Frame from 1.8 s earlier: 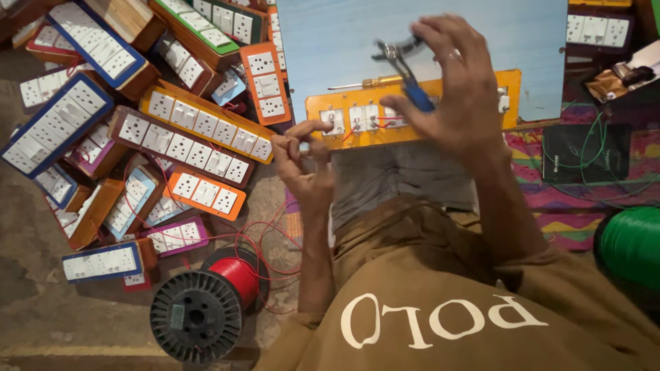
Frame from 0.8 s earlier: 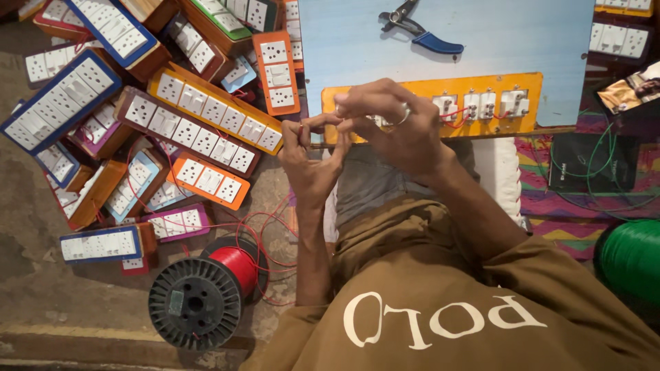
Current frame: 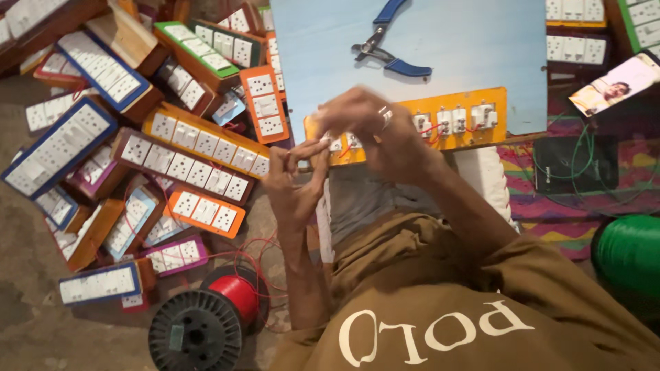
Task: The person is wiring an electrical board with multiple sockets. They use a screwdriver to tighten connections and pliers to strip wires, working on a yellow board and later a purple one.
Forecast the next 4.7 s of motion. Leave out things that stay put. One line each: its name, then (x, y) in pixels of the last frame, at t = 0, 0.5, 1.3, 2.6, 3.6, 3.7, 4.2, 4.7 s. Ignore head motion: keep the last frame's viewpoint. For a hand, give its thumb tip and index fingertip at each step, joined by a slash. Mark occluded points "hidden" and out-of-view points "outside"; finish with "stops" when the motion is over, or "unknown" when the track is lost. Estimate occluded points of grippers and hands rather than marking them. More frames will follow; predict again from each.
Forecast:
yellow-handled screwdriver: (346, 149) (358, 157) (355, 151) hidden hidden (453, 129) (511, 125) (570, 120)
thin red wire: (264, 241) (269, 237) (268, 237) (258, 256) (273, 252) (272, 256) (368, 202) (376, 191)
left hand: (327, 151)/(302, 158) (324, 150)/(299, 159) (321, 157)/(303, 156) (315, 168)/(301, 162) (316, 157)/(307, 148) (316, 152)/(308, 162) (517, 138)/(505, 114) (508, 127)/(496, 121)
right hand: (335, 126)/(317, 114) (338, 149)/(342, 143) (333, 159)/(343, 128) (318, 172)/(298, 167) (356, 163)/(355, 153) (452, 117)/(463, 111) (575, 107)/(580, 91) (555, 109)/(586, 97)

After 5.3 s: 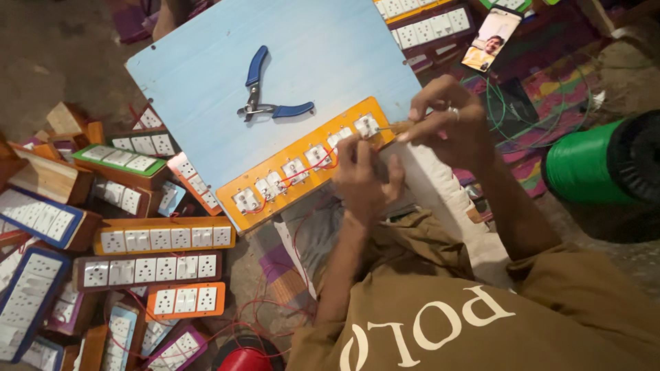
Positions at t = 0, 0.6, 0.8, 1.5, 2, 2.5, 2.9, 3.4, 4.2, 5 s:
blue-handled wire stripper pliers: (263, 100) (263, 100) (263, 100) (263, 100) (263, 100) (263, 100) (263, 100) (375, 41) (367, 198) (398, 154)
yellow-handled screwdriver: (400, 127) (395, 121) (398, 119) (393, 118) (397, 124) (375, 72) (269, 149) stops
thin red wire: (296, 235) (294, 237) (293, 235) (294, 236) (295, 237) (296, 238) (289, 242) (271, 260) (281, 279) (286, 252)
left hand: (384, 148)/(372, 143) (372, 154)/(368, 137) (373, 157)/(370, 138) (373, 132)/(372, 120) (378, 143)/(379, 120) (378, 122)/(361, 108) (378, 121)/(368, 123) (305, 187)/(296, 181) (332, 192)/(326, 182) (360, 160)/(353, 152)
right hand: (401, 131)/(399, 127) (396, 118)/(395, 116) (397, 121)/(397, 119) (402, 121)/(401, 102) (407, 127)/(405, 104) (379, 53)/(401, 35) (270, 115)/(262, 81) (364, 52)/(353, 70) (354, 212)/(349, 182) (382, 165)/(389, 130)

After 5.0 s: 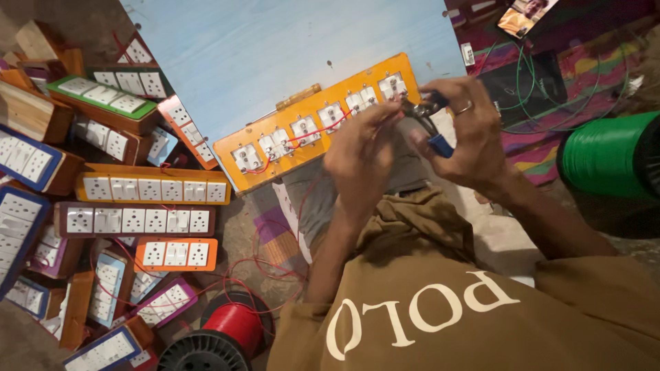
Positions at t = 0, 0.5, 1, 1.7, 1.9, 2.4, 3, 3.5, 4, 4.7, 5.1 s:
blue-handled wire stripper pliers: (427, 121) (441, 116) (370, 35) (311, 22) stops
yellow-handled screwdriver: (286, 102) (286, 102) (286, 102) (302, 81) (360, 71) (360, 91) hidden hidden (408, 116) (389, 132) (383, 126)
thin red wire: (299, 216) (302, 209) (295, 215) (285, 222) (282, 219) (290, 222) (300, 232) (299, 230) (294, 220) (288, 221) (286, 221)
left hand: (389, 122)/(384, 112) (414, 115)/(388, 111) (389, 144)/(340, 135) (342, 130)/(325, 129) (341, 129)/(323, 123) (340, 129)/(324, 121) (343, 134)/(325, 133) (346, 133)/(330, 125) (331, 147)/(326, 153) (330, 153)/(326, 136) (332, 164)/(330, 133)
right hand: (412, 131)/(426, 90) (432, 125)/(439, 97) (364, 72)/(372, 19) (312, 79)/(307, 61) (351, 77)/(356, 55) (345, 109)/(350, 75) (351, 138)/(335, 126) (357, 125)/(343, 121) (372, 125)/(379, 113) (358, 126)/(357, 118) (354, 118)/(355, 109)

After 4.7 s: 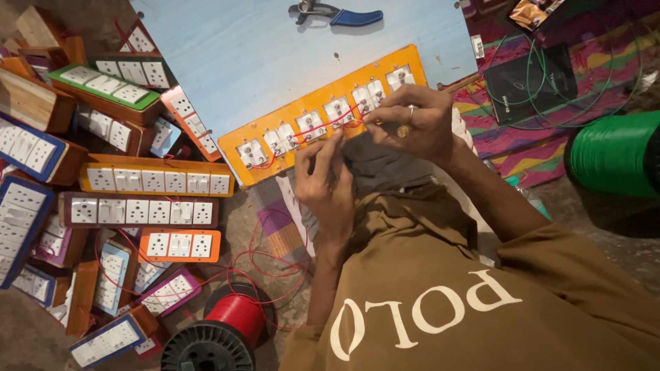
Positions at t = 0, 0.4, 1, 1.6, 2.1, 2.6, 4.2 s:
blue-handled wire stripper pliers: (322, 10) (322, 10) (322, 10) (322, 10) (322, 10) hidden (425, 37)
yellow-handled screwdriver: (400, 129) (395, 123) (395, 122) (383, 93) (392, 102) hidden (315, 87)
thin red wire: (295, 218) (292, 218) (289, 219) (292, 221) (314, 218) (318, 226) (268, 231)
left hand: (339, 149)/(336, 133) (340, 160)/(340, 129) (340, 158)/(339, 124) (348, 131)/(341, 119) (366, 127)/(352, 114) (363, 139)/(351, 111) (311, 148)/(302, 141)
right hand: (368, 122)/(368, 113) (364, 114)/(367, 104) (365, 111)/(367, 100) (379, 122)/(379, 70) (398, 104)/(409, 87) (367, 145)/(360, 124) (400, 103)/(392, 94)

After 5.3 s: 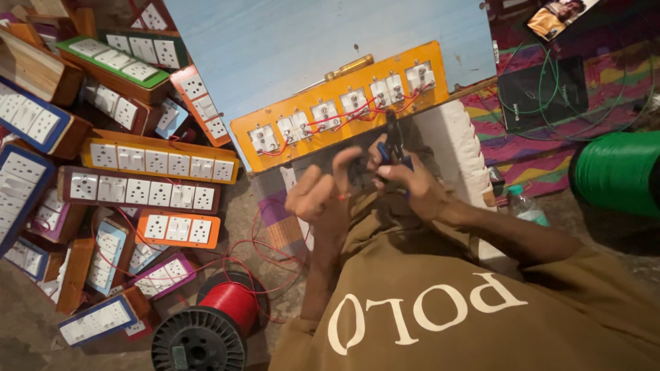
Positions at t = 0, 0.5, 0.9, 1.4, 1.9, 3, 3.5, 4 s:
blue-handled wire stripper pliers: (393, 146) (400, 127) (414, 126) (348, 22) (293, 3) stops
yellow-handled screwdriver: (337, 72) (337, 72) (337, 72) (337, 72) (361, 76) (382, 96) (373, 137) (375, 128)
thin red wire: (304, 229) (309, 225) (308, 221) (284, 214) (277, 212) hidden (273, 238) (289, 223)
left hand: (347, 150)/(334, 178) (352, 122)/(351, 111) (388, 130)/(364, 120) (351, 129)/(324, 135) (342, 119)/(315, 129) (330, 113)/(308, 126) (327, 121)/(308, 134) (306, 152)/(307, 152)
right hand: (376, 174)/(375, 161) (393, 138)/(402, 84) (405, 137)/(415, 98) (353, 66)/(353, 25) (363, 76)/(373, 42) (372, 113)/(368, 90) (344, 119)/(347, 110) (351, 117)/(352, 107)

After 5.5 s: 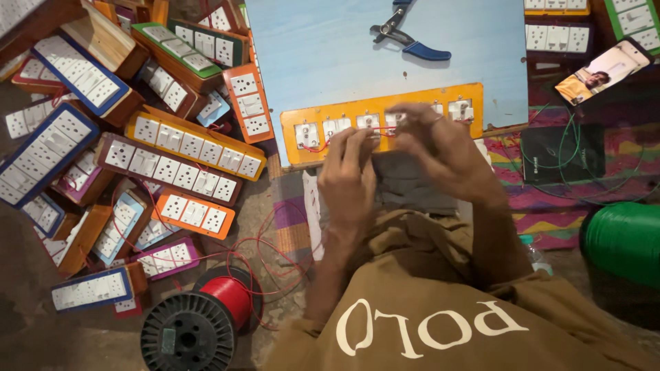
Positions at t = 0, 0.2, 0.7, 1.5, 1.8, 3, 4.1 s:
blue-handled wire stripper pliers: (400, 33) (400, 33) (400, 33) (400, 33) (400, 33) hidden (360, 191)
thin red wire: (309, 229) (308, 226) (306, 229) (308, 234) (309, 234) (265, 216) (262, 193)
left hand: (369, 147)/(366, 131) (383, 146)/(369, 133) (380, 141)/(363, 129) (376, 158)/(376, 121) (381, 158)/(378, 122) (312, 155)/(305, 145) (340, 196)/(324, 190)
right hand: (398, 143)/(400, 103) (427, 125)/(441, 101) (407, 134)/(400, 131) (392, 149)/(386, 126) (396, 157)/(388, 134) unknown

